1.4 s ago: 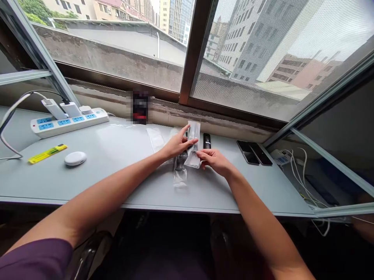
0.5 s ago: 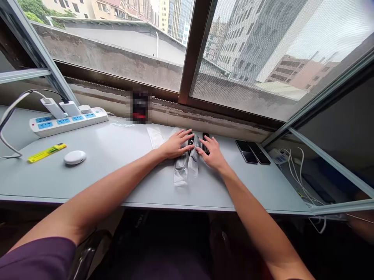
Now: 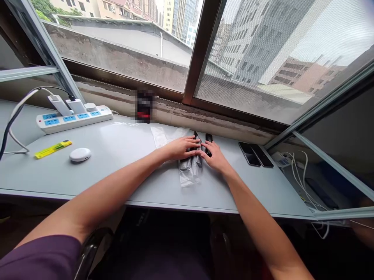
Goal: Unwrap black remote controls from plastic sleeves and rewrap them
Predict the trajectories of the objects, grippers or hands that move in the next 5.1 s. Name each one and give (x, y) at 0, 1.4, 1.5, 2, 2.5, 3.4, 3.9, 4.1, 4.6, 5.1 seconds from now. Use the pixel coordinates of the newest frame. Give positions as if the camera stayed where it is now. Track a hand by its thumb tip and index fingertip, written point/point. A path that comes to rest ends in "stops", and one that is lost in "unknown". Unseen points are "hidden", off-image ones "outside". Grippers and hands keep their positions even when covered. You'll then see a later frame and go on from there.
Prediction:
black remote with white buttons: (209, 142) (209, 142) (209, 142) (209, 142) (209, 142) (208, 142) (212, 140) (213, 138) (215, 138) (213, 140)
translucent plastic sleeve: (160, 138) (158, 137) (159, 137) (180, 112) (179, 127) (181, 130) stops
left hand: (197, 153)/(201, 148) (187, 139)/(183, 138) (187, 138)/(184, 133) (183, 124)/(183, 119) (181, 121)/(182, 129) (185, 129)/(182, 129) stops
right hand: (198, 152)/(199, 144) (200, 149)/(202, 143) (200, 149)/(202, 143) (206, 145)/(202, 144) (206, 147)/(204, 145) (209, 150)/(206, 147) (213, 145)/(214, 138) (213, 141)/(215, 135) (213, 144)/(214, 140) (215, 135)/(207, 137)

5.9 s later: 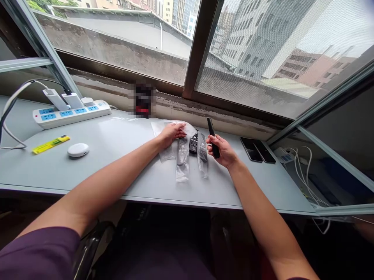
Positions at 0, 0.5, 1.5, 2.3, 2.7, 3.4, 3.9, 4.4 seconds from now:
left hand: (186, 124)/(185, 127) (190, 125)/(185, 129) (191, 126)/(188, 131) (191, 127)/(187, 132) (191, 127)/(188, 132) (192, 127)/(187, 132) (191, 127)/(187, 132) (193, 129)/(191, 134)
right hand: (209, 136)/(212, 139) (210, 134)/(209, 135) (211, 134)/(206, 134) (206, 141)/(210, 140) (217, 131)/(212, 132) (217, 130)/(213, 133) (217, 130)/(213, 133) (215, 134)/(210, 133)

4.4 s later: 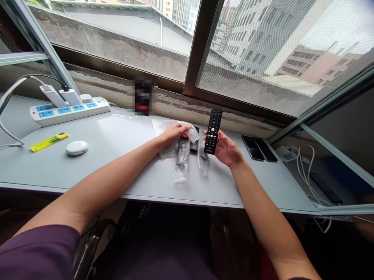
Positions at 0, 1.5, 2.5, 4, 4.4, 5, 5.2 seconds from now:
black remote with white buttons: (213, 131) (207, 140) (213, 134) (211, 136) (208, 137) (205, 140) (205, 140)
right hand: (217, 132)/(211, 131) (208, 140)/(204, 135) (213, 133)/(211, 133) (210, 139)/(209, 135) (208, 139)/(206, 135) (205, 141)/(201, 138) (205, 142)/(201, 138)

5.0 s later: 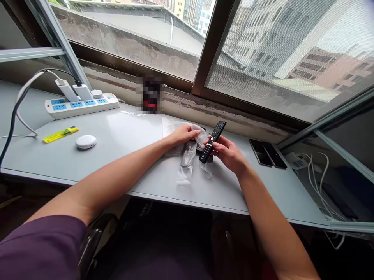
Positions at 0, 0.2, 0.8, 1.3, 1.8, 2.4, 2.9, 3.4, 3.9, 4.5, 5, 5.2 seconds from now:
black remote with white buttons: (213, 141) (212, 142) (214, 140) (211, 142) (210, 143) (209, 144) (209, 146) (223, 139) (221, 133) stops
right hand: (212, 143)/(209, 139) (212, 143)/(208, 139) (215, 140)/(210, 138) (211, 143)/(207, 139) (210, 145)/(206, 141) (209, 146)/(204, 142) (209, 147)/(204, 143) (223, 130)/(221, 136) (223, 133)/(222, 132) (228, 130)/(221, 131) (223, 133)/(219, 132) (222, 135)/(219, 130)

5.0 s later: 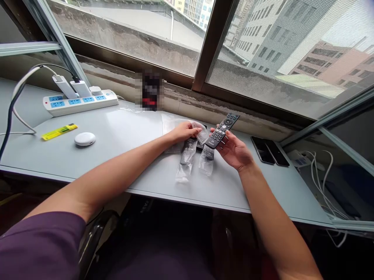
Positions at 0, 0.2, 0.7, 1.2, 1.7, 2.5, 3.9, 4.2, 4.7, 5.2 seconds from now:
black remote with white buttons: (222, 131) (223, 131) (221, 133) (221, 141) (221, 144) (225, 142) (224, 131) (223, 135) (218, 138) (215, 142)
translucent plastic sleeve: (200, 130) (198, 128) (200, 130) (200, 131) (201, 131) (200, 130) (198, 125) (195, 120) stops
left hand: (202, 131)/(202, 134) (202, 131)/(202, 134) (203, 131)/(202, 135) (203, 132)/(199, 137) (203, 132)/(203, 135) (202, 131)/(202, 133) (199, 122)/(199, 123) (195, 118)/(193, 118) stops
right hand: (224, 130)/(220, 129) (223, 132)/(220, 127) (225, 129)/(218, 130) (222, 131)/(214, 135) (222, 134)/(219, 128) (225, 128)/(219, 130) (220, 136)/(224, 129) (213, 140)/(225, 129) (220, 132)/(215, 138) (216, 135)/(211, 141)

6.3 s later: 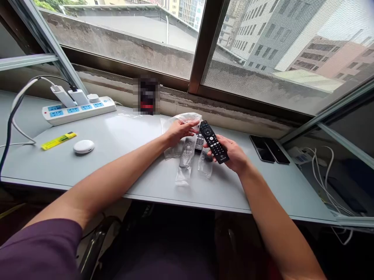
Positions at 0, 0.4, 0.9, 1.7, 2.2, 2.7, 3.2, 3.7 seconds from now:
black remote with white buttons: (213, 142) (213, 142) (211, 144) (213, 144) (213, 143) (211, 135) (206, 131) (198, 128)
left hand: (201, 121)/(198, 126) (201, 122)/(200, 128) (202, 121)/(204, 130) (203, 125)/(208, 125) (205, 138)/(212, 127) (205, 131)/(207, 124) (207, 132)/(207, 122) (205, 130)/(205, 124)
right hand: (215, 137)/(206, 137) (216, 135)/(208, 133) (212, 139)/(204, 135) (214, 138)/(205, 135) (214, 137)/(205, 136) (220, 134)/(216, 134) (223, 132)/(222, 131) (218, 133)/(217, 130)

